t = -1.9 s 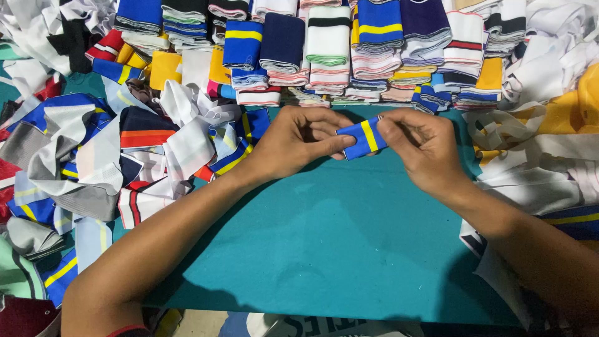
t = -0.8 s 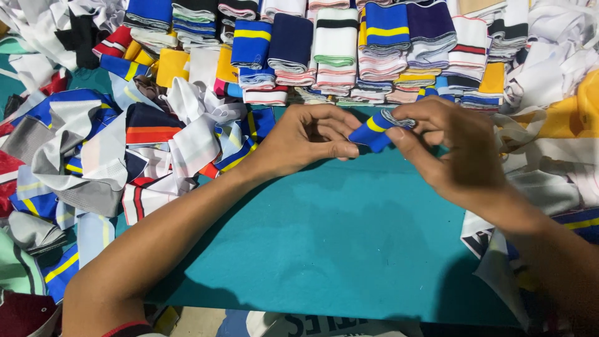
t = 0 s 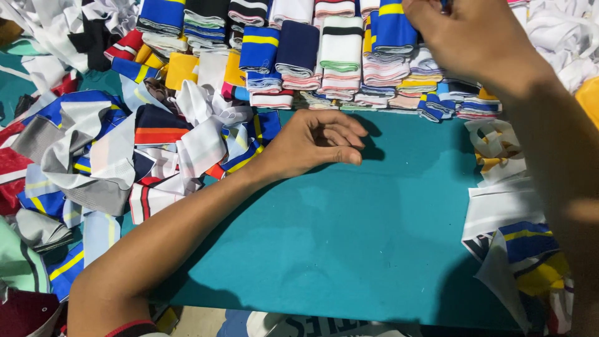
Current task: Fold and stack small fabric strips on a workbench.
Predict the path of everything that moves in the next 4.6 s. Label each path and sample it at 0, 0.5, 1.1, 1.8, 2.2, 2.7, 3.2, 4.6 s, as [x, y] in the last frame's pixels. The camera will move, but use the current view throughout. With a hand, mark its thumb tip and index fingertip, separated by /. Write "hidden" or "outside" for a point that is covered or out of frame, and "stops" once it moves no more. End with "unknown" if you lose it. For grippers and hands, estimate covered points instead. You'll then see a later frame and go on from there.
long blue strip with yellow stripe and pale back: [248, 143] [248, 143] [248, 143] [262, 145] [283, 153] [347, 147] [386, 158] [389, 171]
left hand: [359, 161]/[365, 135] [361, 155]/[367, 137] [373, 172]/[374, 160] [264, 164]/[259, 142] [278, 147]/[282, 151] [377, 177]/[369, 174] [378, 179]/[392, 174] [340, 151]/[350, 143]
right hand: [407, 3]/[431, 29] [391, 46]/[390, 11] [378, 81]/[378, 34] [335, 151]/[331, 151] [341, 153]/[338, 146] [383, 138]/[369, 123] [395, 136]/[383, 129] [422, 169]/[398, 155]

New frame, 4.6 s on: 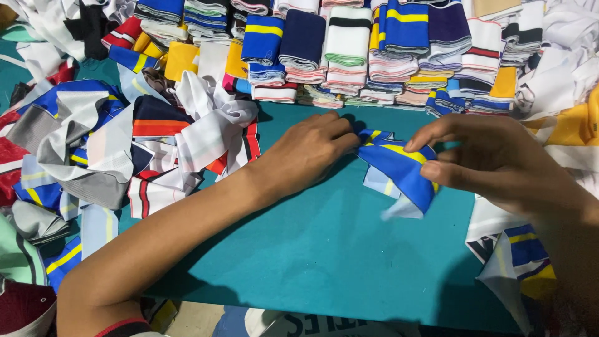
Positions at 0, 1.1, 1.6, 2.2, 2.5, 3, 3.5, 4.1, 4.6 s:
long blue strip with yellow stripe and pale back: [398, 171] [399, 173] [370, 139] [360, 181] [359, 182] [357, 180] [358, 180] [360, 176] [362, 175]
left hand: [348, 149]/[357, 141] [397, 173]/[415, 159] [368, 87]/[378, 79] [362, 116]/[373, 115] [362, 121]/[373, 117] [351, 115]/[359, 119] [357, 110]/[355, 134] [366, 119]/[370, 112] [359, 122]/[370, 111]
right hand: [435, 172]/[409, 156] [383, 166]/[373, 115] [378, 179]/[371, 172] [386, 179]/[402, 188] [390, 148]/[386, 150] [428, 143]/[446, 158] [387, 141]/[389, 130] [379, 119]/[378, 111] [383, 129]/[384, 122]

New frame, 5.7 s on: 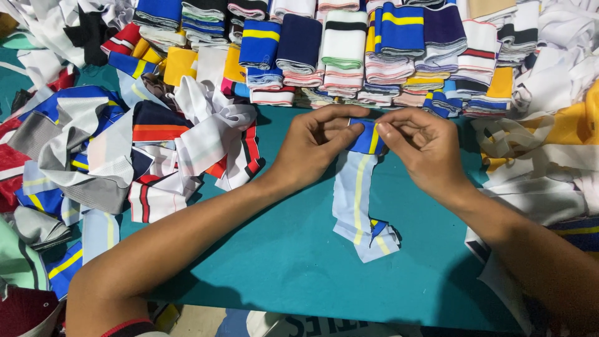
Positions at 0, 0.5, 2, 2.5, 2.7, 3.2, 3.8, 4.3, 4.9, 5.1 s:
left hand: [365, 128]/[372, 110] [360, 119]/[365, 115] [362, 124]/[365, 119] [365, 129]/[365, 121] [368, 129]/[367, 117] [368, 129]/[369, 118] [364, 121]/[365, 109] [364, 126]/[364, 114] [359, 121]/[362, 107] [357, 117]/[360, 104]
right hand: [378, 126]/[377, 122] [381, 127]/[378, 126] [387, 125]/[377, 125] [392, 118]/[380, 125] [391, 117]/[377, 125] [384, 129]/[378, 124] [383, 127]/[380, 118] [391, 123]/[384, 116] [387, 122]/[383, 120] [382, 127]/[379, 119]

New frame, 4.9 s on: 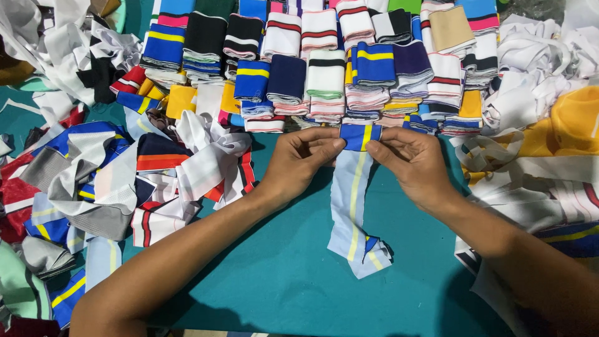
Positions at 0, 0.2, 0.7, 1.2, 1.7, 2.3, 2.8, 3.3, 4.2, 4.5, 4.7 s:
left hand: [343, 143]/[346, 130] [341, 140]/[344, 128] [347, 153]/[349, 139] [344, 148]/[348, 131] [338, 152]/[347, 143] [335, 154]/[345, 147] [345, 155]/[347, 135] [345, 152]/[347, 126] [347, 161]/[348, 145] [348, 155]/[348, 139] [345, 152]/[347, 137]
right hand: [369, 143]/[366, 141] [365, 148]/[362, 141] [368, 142]/[363, 136] [371, 145]/[367, 134] [379, 150]/[373, 147] [384, 152]/[370, 154] [371, 153]/[361, 125] [362, 156]/[361, 147] [365, 155]/[362, 144] stops

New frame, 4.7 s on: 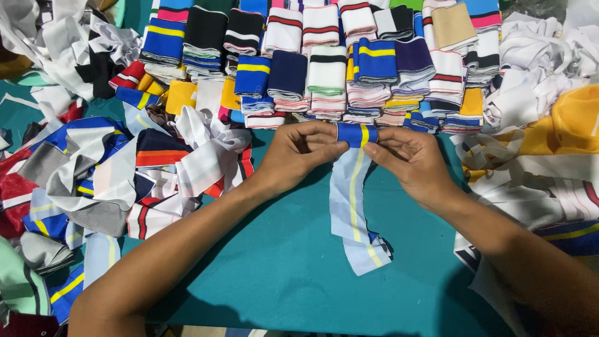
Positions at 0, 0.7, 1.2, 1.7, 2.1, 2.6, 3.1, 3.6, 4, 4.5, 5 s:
left hand: [346, 148]/[348, 134] [336, 148]/[346, 141] [335, 153]/[348, 150] [351, 161]/[352, 146] [351, 159]/[353, 141] [350, 156]/[350, 135] [351, 159]/[353, 146] [349, 149]/[353, 134] [346, 151]/[350, 135] [344, 150]/[351, 138] [337, 150]/[346, 142]
right hand: [367, 147]/[361, 142] [373, 147]/[368, 138] [379, 149]/[371, 148] [382, 142]/[370, 150] [374, 145]/[381, 129] [365, 151]/[361, 140] [367, 147]/[365, 138] [362, 152]/[354, 138] [367, 148]/[360, 143] [368, 148]/[363, 138] [372, 148]/[364, 137]

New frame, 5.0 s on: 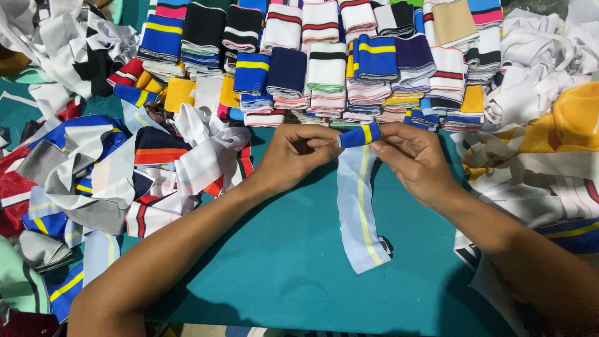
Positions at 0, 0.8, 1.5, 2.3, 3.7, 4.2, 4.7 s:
left hand: [336, 148]/[346, 140] [341, 158]/[354, 154] [340, 156]/[353, 152] [341, 149]/[350, 134] [345, 148]/[350, 133] [345, 151]/[348, 138] [338, 144]/[345, 129]
right hand: [372, 146]/[364, 135] [378, 149]/[370, 144] [366, 158]/[367, 146] [361, 155]/[356, 147] [369, 148]/[364, 139] [370, 146]/[365, 137] [372, 146]/[368, 136]

